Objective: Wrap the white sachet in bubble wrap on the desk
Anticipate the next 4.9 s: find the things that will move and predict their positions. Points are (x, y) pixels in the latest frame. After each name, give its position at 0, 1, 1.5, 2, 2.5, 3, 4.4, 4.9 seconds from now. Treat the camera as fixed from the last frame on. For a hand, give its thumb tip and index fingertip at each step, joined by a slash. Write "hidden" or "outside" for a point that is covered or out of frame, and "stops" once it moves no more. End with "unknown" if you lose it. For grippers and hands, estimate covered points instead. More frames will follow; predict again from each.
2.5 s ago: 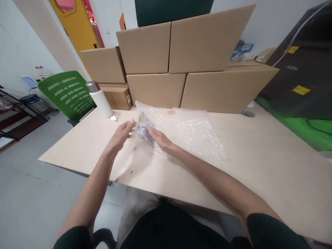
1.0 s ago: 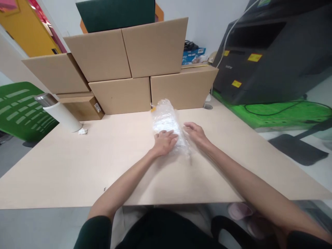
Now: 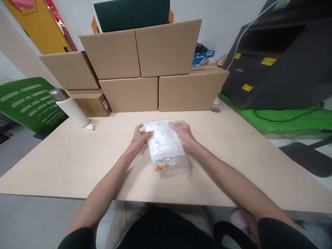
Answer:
white sachet with yellow circles: (164, 140) (157, 138) (157, 136) (158, 137) (157, 136) (163, 132) (150, 145) (123, 149)
clear bubble wrap sheet: (167, 146) (158, 144) (158, 142) (159, 141) (159, 140) (168, 139) (160, 142) (160, 144)
left hand: (153, 132)/(145, 124) (150, 152)/(149, 128) (150, 151)/(157, 134) (154, 149)/(157, 130) (167, 162)/(169, 146) (162, 139)/(167, 138) (139, 151)/(137, 158) (106, 156)/(106, 162)
right hand: (168, 122)/(172, 122) (164, 151)/(161, 127) (162, 149)/(161, 128) unknown

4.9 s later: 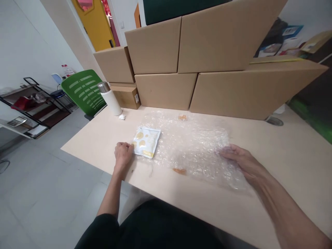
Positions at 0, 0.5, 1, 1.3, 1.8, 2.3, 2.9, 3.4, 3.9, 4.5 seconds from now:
white sachet with yellow circles: (147, 142) (146, 143) (145, 141) (162, 131) (171, 136) (187, 138) (204, 136) (211, 159) (194, 141) (194, 142)
clear bubble wrap sheet: (184, 147) (181, 142) (180, 140) (187, 137) (192, 136) (202, 137) (208, 136) (220, 171) (196, 147) (196, 148)
left hand: (132, 144)/(131, 149) (133, 146)/(131, 148) (134, 144)/(132, 147) (167, 141)/(166, 137) (185, 160)/(183, 152) (181, 134)/(179, 127) (218, 159)/(221, 150) (198, 137)/(199, 129) (185, 133)/(180, 122) (181, 156)/(186, 129)
right hand: (218, 152)/(223, 150) (166, 147)/(163, 142) (152, 144)/(150, 144) (164, 138)/(162, 144) (178, 140)/(175, 141) (189, 133)/(182, 136) (212, 129)/(215, 133) (221, 141)/(215, 139) (204, 129)/(206, 124) (202, 161)/(202, 134)

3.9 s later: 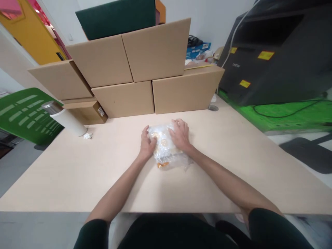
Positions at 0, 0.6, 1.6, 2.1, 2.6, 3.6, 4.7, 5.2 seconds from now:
white sachet with yellow circles: (164, 142) (165, 142) (163, 139) (143, 144) (146, 150) (157, 158) (131, 160) (125, 165)
clear bubble wrap sheet: (168, 147) (168, 148) (165, 144) (165, 146) (170, 153) (171, 156) (172, 154) (156, 150)
left hand: (156, 137)/(149, 127) (158, 159)/(156, 132) (177, 161)/(180, 152) (121, 146)/(124, 143) (146, 170)/(142, 156) (139, 163)/(139, 169) (112, 165)/(113, 170) (107, 174)/(109, 177)
right hand: (170, 129)/(170, 124) (175, 158)/(169, 134) (179, 139)/(180, 133) (202, 130)/(204, 124) unknown

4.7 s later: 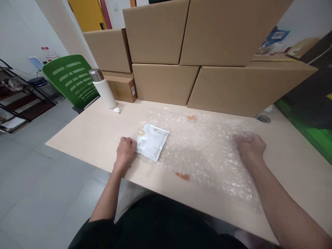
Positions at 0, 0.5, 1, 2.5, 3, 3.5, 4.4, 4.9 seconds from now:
white sachet with yellow circles: (152, 142) (146, 144) (144, 144) (199, 138) (205, 139) (211, 168) (189, 139) (190, 140)
clear bubble wrap sheet: (195, 151) (182, 141) (182, 141) (210, 137) (209, 136) (209, 161) (191, 144) (192, 145)
left hand: (134, 141)/(134, 145) (130, 147)/(130, 150) (130, 149)/(129, 146) (200, 145)/(204, 134) (213, 158)/(221, 151) (205, 143)/(208, 128) (183, 136)/(184, 126) (178, 151)/(182, 127)
right hand: (233, 136)/(243, 133) (209, 117)/(214, 107) (153, 146)/(150, 137) (207, 139)/(197, 139) (217, 132)/(221, 136) (215, 149)/(211, 143) (194, 136)/(194, 126) (195, 153)/(196, 128)

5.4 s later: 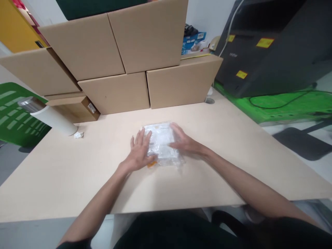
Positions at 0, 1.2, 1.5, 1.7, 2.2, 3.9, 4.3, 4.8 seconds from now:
white sachet with yellow circles: (161, 142) (144, 147) (145, 149) (145, 149) (146, 151) (143, 145) (143, 151) (169, 133)
clear bubble wrap sheet: (163, 146) (170, 149) (165, 148) (154, 147) hidden (157, 139) (161, 140) (172, 131)
left hand: (155, 155)/(151, 132) (125, 160)/(115, 147) (115, 159)/(113, 156) (104, 166)/(89, 160) (132, 156)/(132, 161) (149, 152)/(151, 150) (139, 152)/(133, 144) (174, 145)/(174, 134)
right hand: (169, 144)/(169, 125) (204, 122)/(208, 120) (198, 122)/(205, 119) (194, 126)/(204, 120) unknown

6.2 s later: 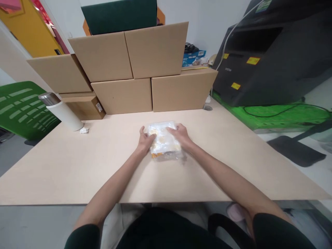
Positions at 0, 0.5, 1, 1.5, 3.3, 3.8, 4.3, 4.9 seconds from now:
white sachet with yellow circles: (164, 138) (164, 140) (164, 143) (164, 140) (144, 153) (150, 153) (123, 148) (119, 152)
clear bubble wrap sheet: (166, 142) (166, 143) (166, 143) (167, 142) (153, 146) (159, 149) (164, 151) (157, 144)
left hand: (156, 133)/(143, 127) (159, 150)/(155, 129) (157, 156)/(155, 131) (168, 168)/(171, 142) (98, 160)/(85, 152) (135, 155)/(129, 165) (105, 150)/(105, 153) (102, 157)/(98, 154)
right hand: (166, 127)/(170, 126) (172, 147)/(171, 127) (174, 150)/(171, 127) (180, 132)/(179, 123) unknown

